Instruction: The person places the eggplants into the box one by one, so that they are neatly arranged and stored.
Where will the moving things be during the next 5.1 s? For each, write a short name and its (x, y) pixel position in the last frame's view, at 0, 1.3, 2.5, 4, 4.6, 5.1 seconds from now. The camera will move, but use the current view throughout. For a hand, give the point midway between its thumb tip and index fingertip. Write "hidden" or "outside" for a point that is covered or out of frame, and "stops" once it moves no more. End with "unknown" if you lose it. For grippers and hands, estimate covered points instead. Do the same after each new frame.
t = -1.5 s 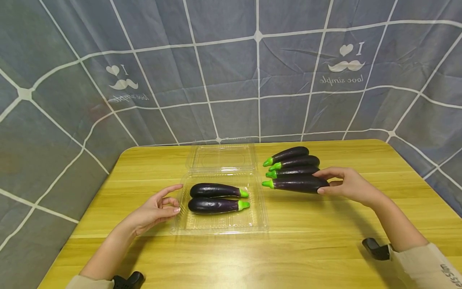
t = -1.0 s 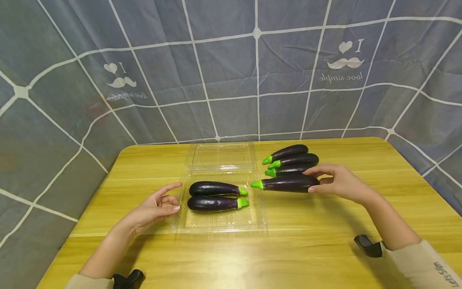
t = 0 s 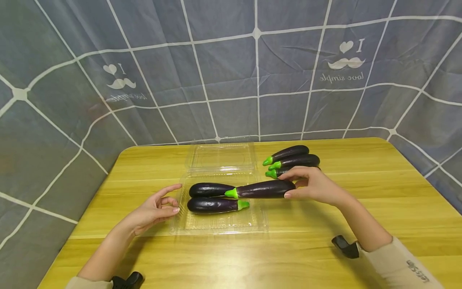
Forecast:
purple eggplant with green stem: (262, 190) (229, 204) (218, 213) (217, 216) stops
right hand: (280, 188) (246, 200) (229, 211) (230, 214) (230, 211) (238, 200)

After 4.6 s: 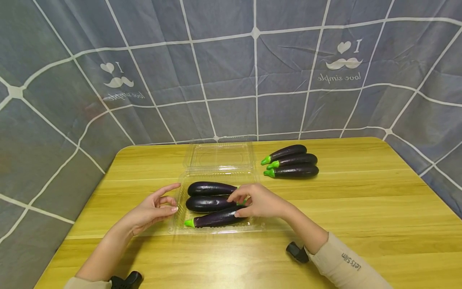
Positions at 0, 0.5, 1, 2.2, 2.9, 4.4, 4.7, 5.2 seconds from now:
right hand: (229, 210) (236, 199) (247, 194) (281, 184) (304, 172) (303, 162) (302, 164) (303, 168)

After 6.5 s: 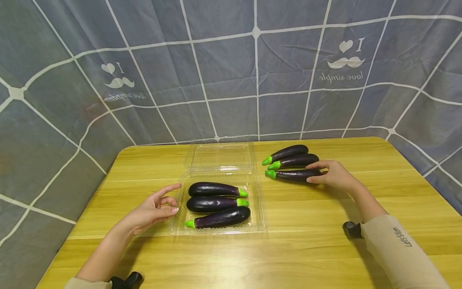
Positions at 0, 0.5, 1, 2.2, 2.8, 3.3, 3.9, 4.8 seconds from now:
purple eggplant with green stem: (294, 175) (293, 176) (296, 172) (284, 168) (272, 170) (260, 170) (244, 174) (225, 182)
right hand: (305, 174) (305, 175) (307, 171) (295, 167) (284, 168) (272, 168) (255, 171) (236, 177)

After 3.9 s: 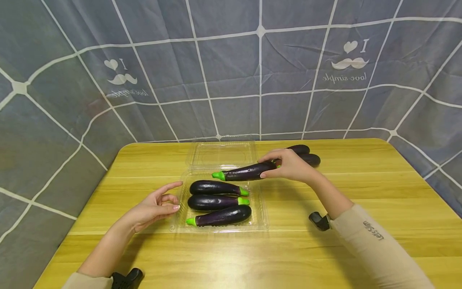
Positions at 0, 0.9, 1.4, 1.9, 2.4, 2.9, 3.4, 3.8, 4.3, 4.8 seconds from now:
purple eggplant with green stem: (245, 173) (227, 181) (224, 182) (224, 183) (224, 185) (224, 187) (224, 186) (223, 185) (224, 184) (226, 179)
right hand: (257, 170) (238, 176) (234, 178) (233, 180) (234, 182) (235, 184) (236, 183) (235, 181) (236, 180) (243, 173)

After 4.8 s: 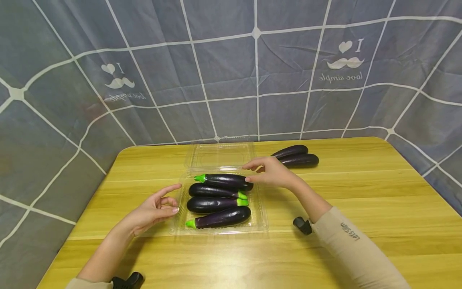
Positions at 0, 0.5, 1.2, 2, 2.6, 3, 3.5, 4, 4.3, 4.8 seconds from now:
right hand: (242, 174) (255, 171) (275, 169) (296, 164) (305, 161) (307, 159) (304, 157) stops

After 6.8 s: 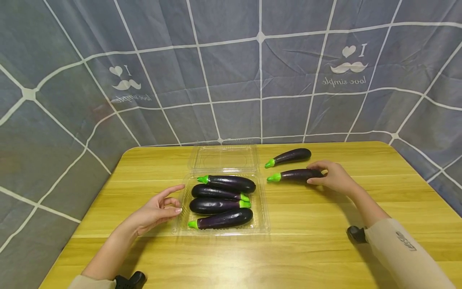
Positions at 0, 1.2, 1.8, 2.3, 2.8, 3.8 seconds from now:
purple eggplant with green stem: (296, 175) (295, 176) (295, 176) (288, 177) (277, 180) (244, 187)
right hand: (305, 174) (306, 176) (306, 176) (299, 178) (289, 181) (256, 187)

